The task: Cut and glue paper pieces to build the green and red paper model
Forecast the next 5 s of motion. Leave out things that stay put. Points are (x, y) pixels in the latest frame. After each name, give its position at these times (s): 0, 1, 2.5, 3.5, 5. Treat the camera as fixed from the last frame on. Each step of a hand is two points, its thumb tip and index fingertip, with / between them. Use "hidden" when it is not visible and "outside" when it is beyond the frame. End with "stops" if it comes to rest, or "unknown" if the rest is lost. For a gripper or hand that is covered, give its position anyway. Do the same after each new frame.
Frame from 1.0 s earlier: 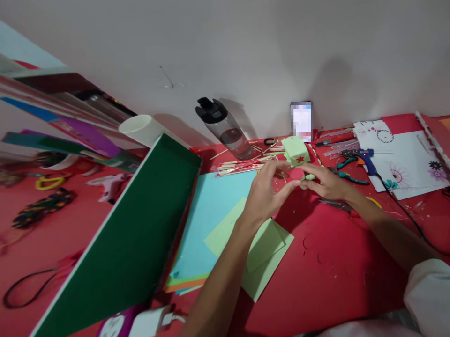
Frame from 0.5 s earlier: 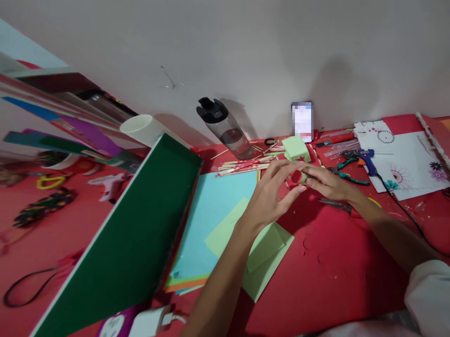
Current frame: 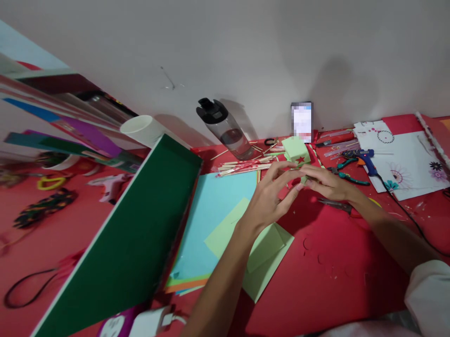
red paper circle: (297, 176) (301, 176) hidden hidden (306, 197)
left hand: (300, 185)/(308, 175) (284, 171)/(274, 181) (304, 192)/(312, 175) (306, 195)/(309, 173) (296, 198)/(308, 199)
right hand: (303, 182)/(290, 181) (308, 181)/(291, 172) (305, 190)/(296, 191) (306, 192)/(295, 190) (288, 215)/(294, 209)

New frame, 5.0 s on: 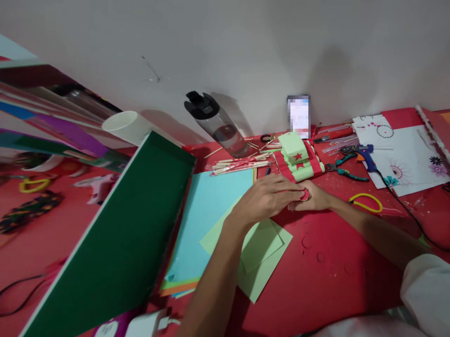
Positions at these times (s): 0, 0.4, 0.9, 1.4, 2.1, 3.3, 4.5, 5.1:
red paper circle: (304, 195) (304, 194) (303, 193) (304, 193) (304, 195) hidden (302, 192) (309, 177)
left hand: (294, 197)/(306, 197) (294, 197)/(307, 196) (294, 198)/(305, 199) (294, 201)/(299, 204) (297, 208)/(309, 193) (300, 212)/(310, 201) (288, 192)/(295, 188) (261, 201)/(262, 200)
right hand: (286, 214)/(292, 207) (286, 213)/(295, 206) (287, 212)/(294, 204) (288, 213)/(299, 203) (287, 208)/(296, 205) (288, 210)/(293, 203) (286, 206)/(294, 202) (288, 188)/(302, 189)

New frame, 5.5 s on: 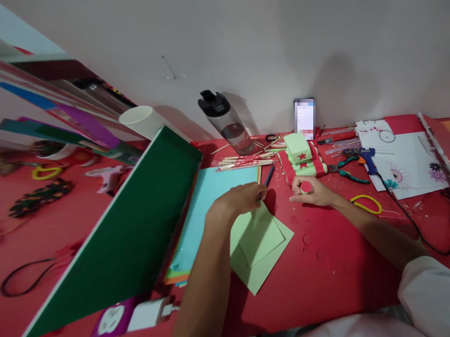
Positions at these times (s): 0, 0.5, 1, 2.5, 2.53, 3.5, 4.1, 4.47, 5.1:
red paper circle: (306, 186) (303, 187) (293, 188) (293, 188) (293, 188) (293, 188) (293, 188) (293, 188) hidden
small light green paper sheet: (261, 236) (268, 226) (288, 235) (311, 215) (312, 216) (319, 215) (320, 216) (321, 216) (322, 219)
blue-grey pen: (270, 175) (270, 175) (270, 175) (270, 175) (270, 175) (268, 174) (264, 149) (278, 160) (320, 188)
left hand: (257, 206)/(261, 203) (261, 202)/(263, 205) (283, 212)/(272, 211) (298, 206)/(284, 206) (299, 206)/(285, 206) (264, 184)/(261, 188) (265, 159)/(258, 167) (277, 167)/(265, 180) (308, 190)/(301, 193)
right hand: (287, 203)/(300, 194) (292, 202)/(291, 191) (308, 200)/(290, 181) (312, 194)/(310, 195) (313, 198)/(312, 197) (313, 200)/(312, 199) (313, 199)/(312, 199) (313, 200)/(313, 199) (315, 205)/(311, 189)

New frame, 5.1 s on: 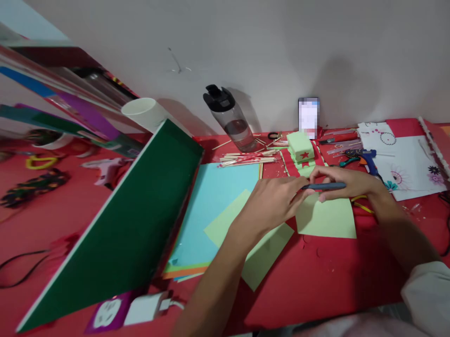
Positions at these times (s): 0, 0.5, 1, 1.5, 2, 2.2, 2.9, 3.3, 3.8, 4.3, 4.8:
small light green paper sheet: (326, 216) (329, 214) (353, 213) (347, 214) (336, 220) (325, 223) (337, 235) (339, 213) (334, 215) stops
blue-grey pen: (324, 186) (333, 179) (346, 182) (339, 185) (326, 197) (336, 182) (353, 197) (382, 190) (337, 193) (337, 194) (340, 196)
left hand: (311, 188)/(303, 191) (319, 185)/(311, 186) (296, 194)/(294, 182) (300, 194)/(298, 191) (307, 207)/(304, 212) (301, 210)/(302, 215) (318, 217)/(318, 220) (316, 201)/(315, 197) (307, 232)/(319, 212) stops
right hand: (317, 203)/(313, 187) (325, 193)/(320, 183) (351, 190)/(342, 186) (344, 195)/(335, 191) (330, 208)/(322, 205) (333, 192)/(325, 187) (350, 202)/(344, 200) (367, 188)/(358, 182) (324, 194)/(326, 195) (325, 195)/(327, 198) (327, 196)/(326, 197)

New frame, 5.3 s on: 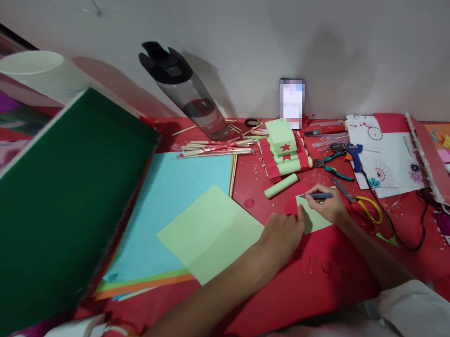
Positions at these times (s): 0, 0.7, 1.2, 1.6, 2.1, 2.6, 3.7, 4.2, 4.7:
right hand: (306, 196)/(307, 198) (305, 200)/(307, 202) (304, 197)/(306, 200) (307, 199)/(310, 201) (306, 196)/(309, 199) (309, 194)/(312, 197) (320, 187)/(319, 190) (315, 196)/(315, 195) (313, 196)/(311, 195)

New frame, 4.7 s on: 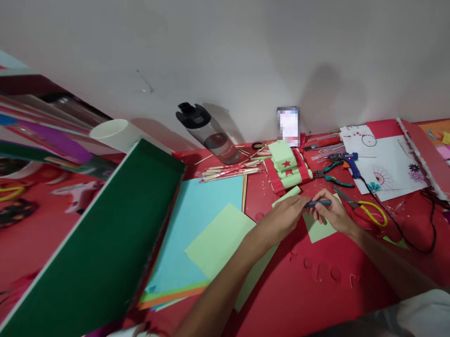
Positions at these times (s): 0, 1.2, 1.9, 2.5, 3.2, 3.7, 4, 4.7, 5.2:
small light green paper sheet: (321, 222) (321, 222) (314, 217) (304, 192) (291, 171) (277, 160) (291, 170) (320, 202) (276, 167)
blue-grey pen: (317, 203) (259, 193) (262, 195) (262, 195) (262, 195) (262, 195) (262, 195) (262, 195) hidden
scissors with yellow and red handles: (361, 208) (361, 208) (361, 208) (353, 208) (336, 205) (326, 196) (331, 190) (345, 194) (332, 198)
left hand: (299, 209)/(309, 208) (251, 189)/(251, 185) (292, 203)/(295, 207) (287, 191)/(280, 193) (293, 184)/(281, 187) (290, 181)/(285, 179) (300, 195)/(296, 193) (310, 213)/(312, 217) (293, 182)/(291, 208)
right hand: (315, 204)/(314, 204) (315, 210)/(317, 204) (316, 201)/(314, 198) (362, 217)/(354, 203) (338, 217)/(332, 197) (324, 220)/(318, 195) (334, 208)/(321, 189) (321, 206)/(331, 196) (321, 214)/(320, 196)

